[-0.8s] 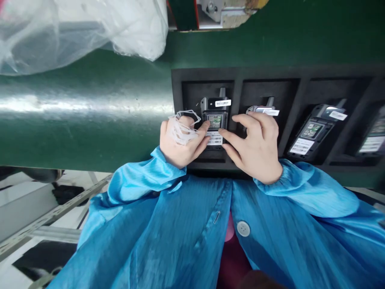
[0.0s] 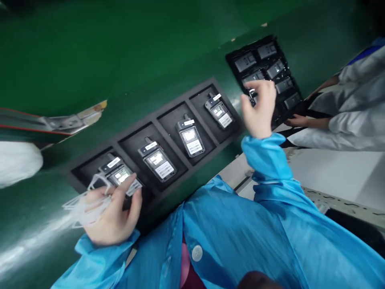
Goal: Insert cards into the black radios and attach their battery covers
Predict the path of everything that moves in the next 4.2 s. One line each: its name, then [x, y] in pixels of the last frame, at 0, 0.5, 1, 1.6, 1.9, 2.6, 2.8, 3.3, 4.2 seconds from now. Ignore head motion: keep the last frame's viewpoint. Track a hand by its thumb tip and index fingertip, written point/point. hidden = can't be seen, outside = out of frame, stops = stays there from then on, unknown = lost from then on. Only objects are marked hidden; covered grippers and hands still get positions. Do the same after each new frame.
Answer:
bunch of white plastic frames: [89, 202] [195, 141] [199, 116] [203, 118] [204, 118] [205, 119] [206, 119] [209, 120] [164, 135]
black battery cover: hidden [263, 98] [250, 102] [224, 108] [221, 112] [220, 116] [220, 116] [222, 114] [216, 117]
left hand: [138, 191]/[132, 173] [213, 152]/[211, 139] [219, 127]/[210, 118] [217, 128]/[214, 118] [217, 128]/[215, 119] [217, 129]/[218, 112] [218, 130]/[217, 113] [220, 131]/[221, 117] [193, 155]/[177, 125]
right hand: [242, 99]/[246, 88] [257, 103]/[273, 94] unknown

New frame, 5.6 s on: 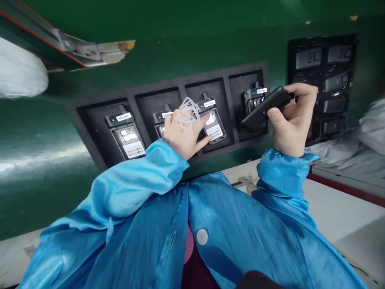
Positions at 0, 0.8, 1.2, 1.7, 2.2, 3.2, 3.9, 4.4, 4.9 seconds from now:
bunch of white plastic frames: [187, 114] [192, 121] [192, 120] [193, 124] [190, 126] [182, 126] [115, 140] [116, 152] [126, 147]
black battery cover: [266, 109] [211, 126] stops
black battery cover: [309, 58] [309, 58] [309, 58] [309, 58] [309, 58] [309, 58] [307, 58] [318, 52] [215, 75]
left hand: [211, 135]/[208, 115] [215, 145]/[203, 126] [214, 145]/[203, 126] [212, 145]/[202, 127] [208, 141]/[207, 117] [209, 141]/[198, 119] [157, 147]/[156, 139] [152, 153]/[151, 144] [162, 158]/[149, 140]
right hand: [272, 114]/[285, 91] [209, 128]/[207, 110] [210, 125]/[205, 107] [213, 121]/[211, 106] [216, 121]/[214, 110] [210, 111]/[217, 105] [315, 51]/[324, 62] [325, 44]/[341, 35] [223, 75]/[240, 17]

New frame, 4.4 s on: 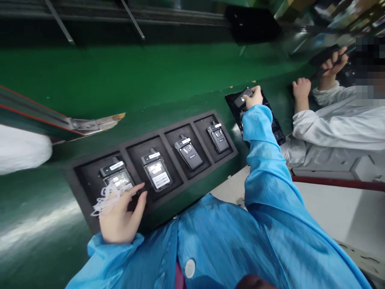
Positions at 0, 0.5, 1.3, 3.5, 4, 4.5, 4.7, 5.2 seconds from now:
bunch of white plastic frames: [110, 200] [117, 194] [132, 184] hidden hidden hidden [128, 159] [127, 158]
black battery cover: [242, 100] [185, 126] [156, 173] [160, 156] [159, 155] [159, 155] [164, 153] [164, 153]
left hand: [143, 193]/[141, 184] [153, 196]/[139, 182] [161, 189]/[147, 179] unknown
right hand: [244, 95]/[249, 91] [183, 130]/[184, 106] [147, 177]/[146, 163] [170, 153]/[160, 146] [169, 153]/[160, 145] [169, 155]/[161, 145] [170, 151]/[165, 138] [266, 100]/[288, 91]

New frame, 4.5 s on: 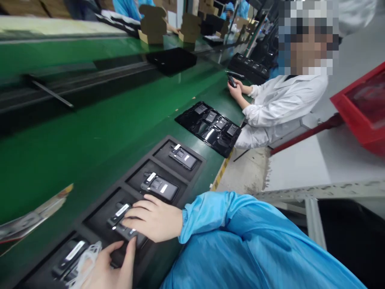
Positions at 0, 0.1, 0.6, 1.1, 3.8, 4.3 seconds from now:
right hand: [140, 229]/[127, 222] [138, 227]/[125, 215] [209, 126]/[223, 111] [197, 142]/[198, 138] [167, 99]/[170, 99] [174, 129]/[175, 126]

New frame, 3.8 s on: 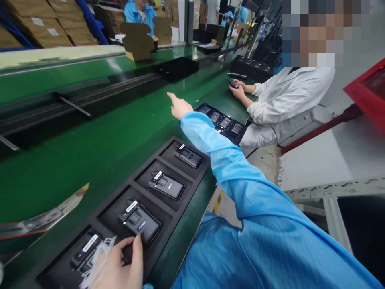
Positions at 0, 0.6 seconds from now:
right hand: [169, 102]/[172, 101] [177, 130]/[178, 127]

